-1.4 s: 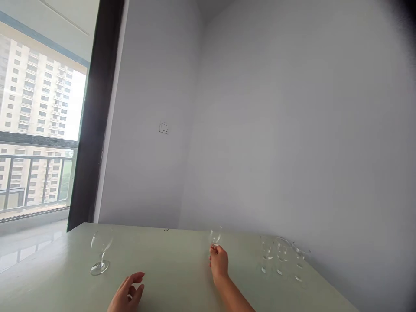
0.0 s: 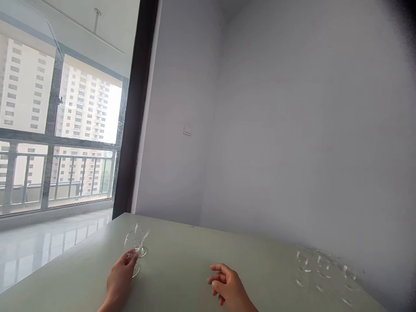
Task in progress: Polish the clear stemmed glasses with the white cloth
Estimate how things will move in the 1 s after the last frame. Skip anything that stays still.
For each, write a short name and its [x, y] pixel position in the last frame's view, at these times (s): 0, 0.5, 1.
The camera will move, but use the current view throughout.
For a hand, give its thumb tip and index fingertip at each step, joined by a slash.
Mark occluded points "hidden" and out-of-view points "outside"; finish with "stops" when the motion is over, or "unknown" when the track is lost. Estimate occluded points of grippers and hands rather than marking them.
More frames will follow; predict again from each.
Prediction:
right hand: [216, 285]/[210, 270] [294, 288]/[294, 283] [287, 263]/[287, 266]

